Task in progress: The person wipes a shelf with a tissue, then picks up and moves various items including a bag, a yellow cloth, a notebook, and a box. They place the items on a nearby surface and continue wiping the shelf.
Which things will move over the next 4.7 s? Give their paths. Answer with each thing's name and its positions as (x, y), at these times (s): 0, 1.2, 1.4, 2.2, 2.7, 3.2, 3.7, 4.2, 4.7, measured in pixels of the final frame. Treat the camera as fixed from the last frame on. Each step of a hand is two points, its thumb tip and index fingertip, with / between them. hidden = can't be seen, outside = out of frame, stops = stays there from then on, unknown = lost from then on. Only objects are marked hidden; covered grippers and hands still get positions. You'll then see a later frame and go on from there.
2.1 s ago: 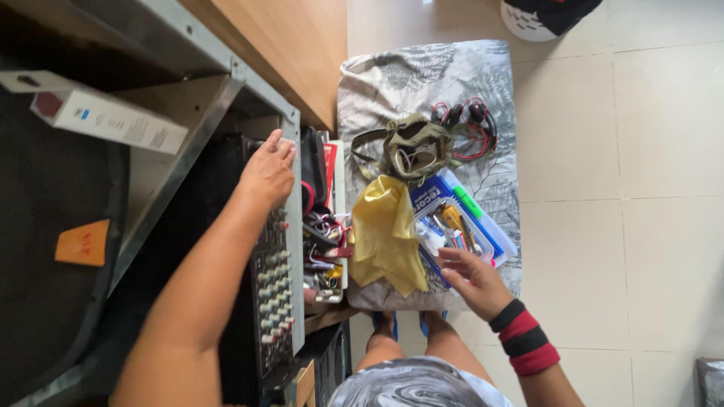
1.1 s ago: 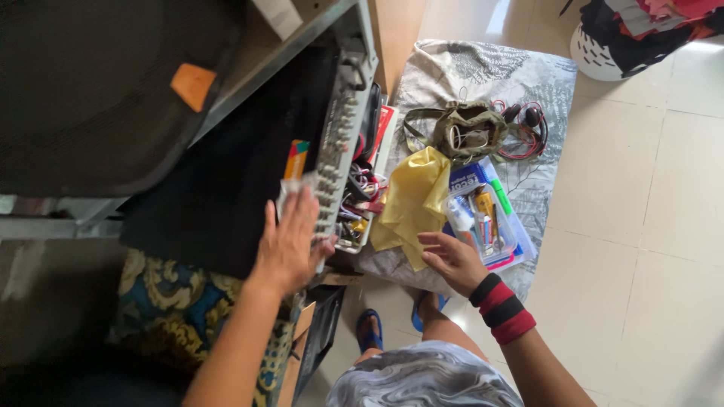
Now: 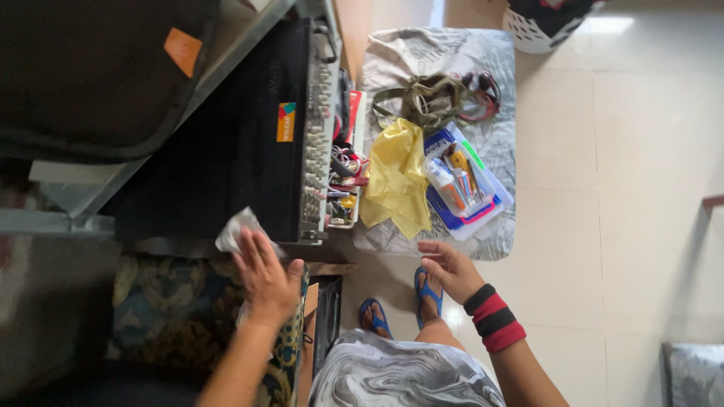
white tissue: (238, 230) (243, 351) (204, 335) (157, 266) (216, 156) (228, 149) (297, 47) (260, 202) (178, 342)
yellow satin cloth: (396, 176) (396, 176) (396, 176) (396, 176) (396, 176) (396, 176) (396, 176) (404, 173) (391, 227)
left hand: (301, 260)/(260, 231) (278, 323)/(268, 308) (236, 313)/(236, 299) (234, 249)/(211, 244) (296, 174)/(274, 149) (284, 186)/(265, 158) (328, 99)/(307, 75) (291, 238)/(274, 223) (234, 319)/(208, 312)
right hand: (423, 264)/(418, 246) (302, 328)/(290, 319) (306, 314)/(287, 291) (369, 263)/(362, 244) (409, 262)/(404, 244) (421, 221)/(422, 208) (413, 199)/(412, 182) (417, 183)/(424, 170) (420, 248)/(415, 230)

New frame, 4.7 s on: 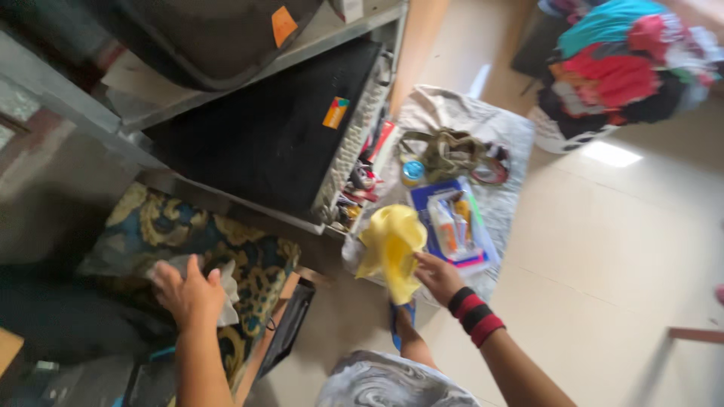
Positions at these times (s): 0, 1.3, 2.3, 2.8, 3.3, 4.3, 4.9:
yellow satin cloth: (393, 245) (370, 361) (415, 366) outside (419, 392) (403, 357) (387, 279)
left hand: (223, 275)/(202, 258) (343, 363)/(333, 351) (397, 330)/(389, 323) (418, 342)/(416, 323) (377, 367)/(371, 349) (349, 335)/(337, 323) (293, 286)/(296, 289)
right hand: (415, 272)/(415, 255) (434, 317)/(420, 319) (440, 360)/(432, 349) (455, 334)/(441, 316) (477, 310)/(470, 306) (486, 288)/(480, 283) (538, 196)/(537, 192)

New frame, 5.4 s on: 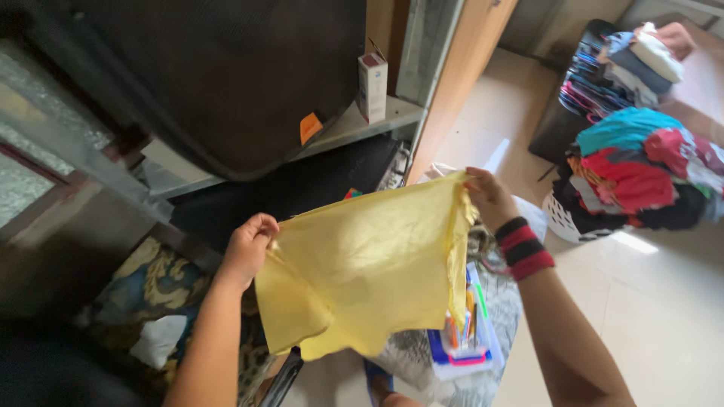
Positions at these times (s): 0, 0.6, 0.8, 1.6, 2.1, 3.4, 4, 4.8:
yellow satin cloth: (362, 266) (341, 236) (329, 232) (321, 224) (308, 240) (296, 234) (287, 246) (301, 227)
left hand: (271, 231)/(280, 228) (263, 209)/(272, 200) (256, 213)/(264, 201) (340, 222)/(336, 197) (282, 212)/(271, 192) (257, 237)/(231, 220) (252, 236)/(233, 210) (296, 213)/(279, 185)
right hand: (470, 193)/(468, 174) (395, 159)/(392, 154) (391, 158)/(386, 159) (381, 209)/(383, 184) (351, 210)/(363, 179) (339, 215)/(344, 181) (338, 219)/(350, 186) (353, 172)/(365, 149)

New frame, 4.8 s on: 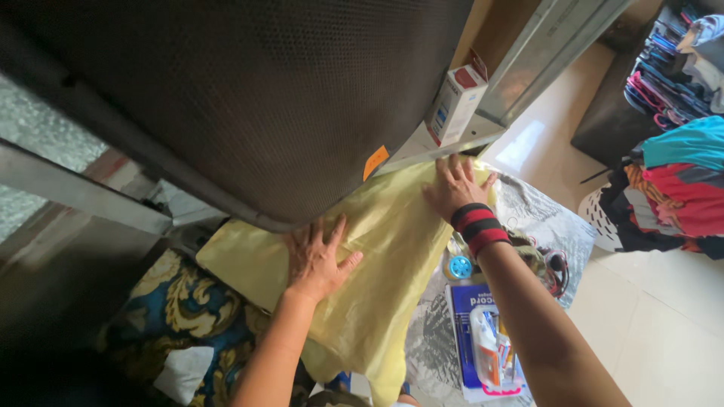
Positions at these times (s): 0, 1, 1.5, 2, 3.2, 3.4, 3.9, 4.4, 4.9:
yellow satin cloth: (360, 262) (344, 277) (345, 273) (355, 261) (347, 261) (339, 264) (343, 257) (349, 260) (349, 260)
left hand: (358, 252)/(338, 212) (277, 267)/(249, 236) (285, 270)/(254, 236) (315, 262)/(289, 222) (263, 268)/(224, 240) (284, 292)/(246, 252) (301, 297)/(273, 256) (305, 298)/(276, 260) (470, 371)/(455, 340)
right hand: (423, 191)/(439, 161) (386, 245)/(403, 204) (395, 247)/(416, 208) (425, 191)/(454, 161) (403, 259)/(422, 210) (402, 262)/(425, 217) (402, 278)/(430, 242) (458, 362)/(474, 333) outside

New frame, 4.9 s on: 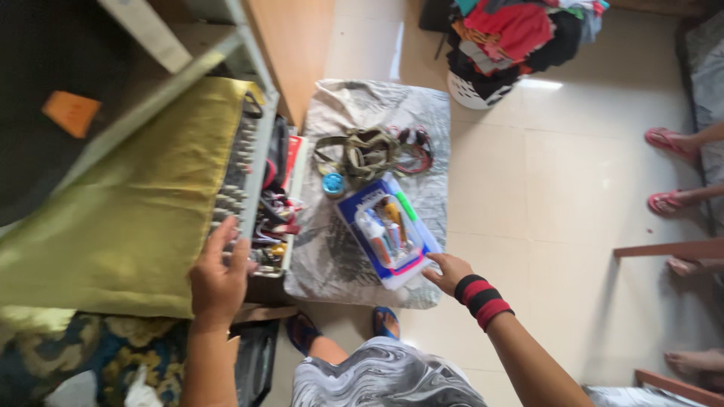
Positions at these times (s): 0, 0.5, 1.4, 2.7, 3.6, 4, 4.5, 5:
white tissue: (77, 391) (77, 391) (77, 391) (77, 391) (115, 373) (88, 356) (127, 328) (254, 295)
crumpled white tissue: (141, 390) (141, 390) (141, 390) (141, 390) (141, 390) (194, 365) (334, 301) (425, 296)
left hand: (243, 240)/(230, 223) (350, 233)/(346, 228) (358, 243)/(362, 250) (326, 286)/(323, 282) (126, 349)/(94, 360) (111, 319)/(78, 326) (153, 313)/(131, 309) (270, 301)/(262, 298)
right hand: (424, 271)/(428, 255) (468, 270)/(473, 257) (425, 224)/(428, 225) (412, 226)/(410, 217) (196, 383)/(172, 383) (214, 357)/(206, 355) (346, 296)/(343, 285) (434, 287)/(422, 288)

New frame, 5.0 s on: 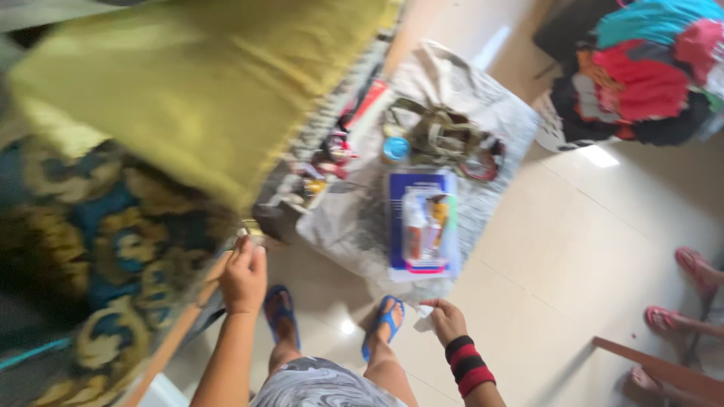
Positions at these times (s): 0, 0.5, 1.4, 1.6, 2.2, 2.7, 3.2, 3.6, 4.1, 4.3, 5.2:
white tissue: (243, 234) (366, 253) hidden hidden hidden hidden hidden hidden hidden hidden hidden
crumpled white tissue: (424, 318) (474, 279) hidden hidden hidden hidden hidden hidden hidden hidden hidden
blue record notebook stacked with clear plastic box: (423, 225) (423, 225) (413, 236) (413, 237) (402, 267) (306, 319) (188, 316) (132, 264) (54, 259) (46, 258) (1, 248)
green highlighter: (451, 210) (451, 210) (447, 215) (447, 215) (435, 234) (336, 272) (191, 254) (134, 202) (46, 195) (45, 193) (85, 153)
left hand: (262, 252)/(254, 244) (361, 240)/(360, 233) (387, 241)/(377, 237) (385, 243)/(374, 240) (386, 272)/(371, 267) (279, 363)/(272, 355) (142, 359)/(139, 358) (110, 301)/(105, 306) (20, 300)/outside outside (37, 316)/(13, 317)
right hand: (435, 311)/(421, 306) (464, 271)/(469, 266) (444, 234)/(447, 240) (444, 235)/(448, 239) (437, 257)/(442, 258) (352, 282)/(358, 274) (227, 255)/(241, 244) (175, 213)/(185, 205) (120, 204)/(124, 196) (117, 202)/(121, 197) (127, 176)/(143, 172)

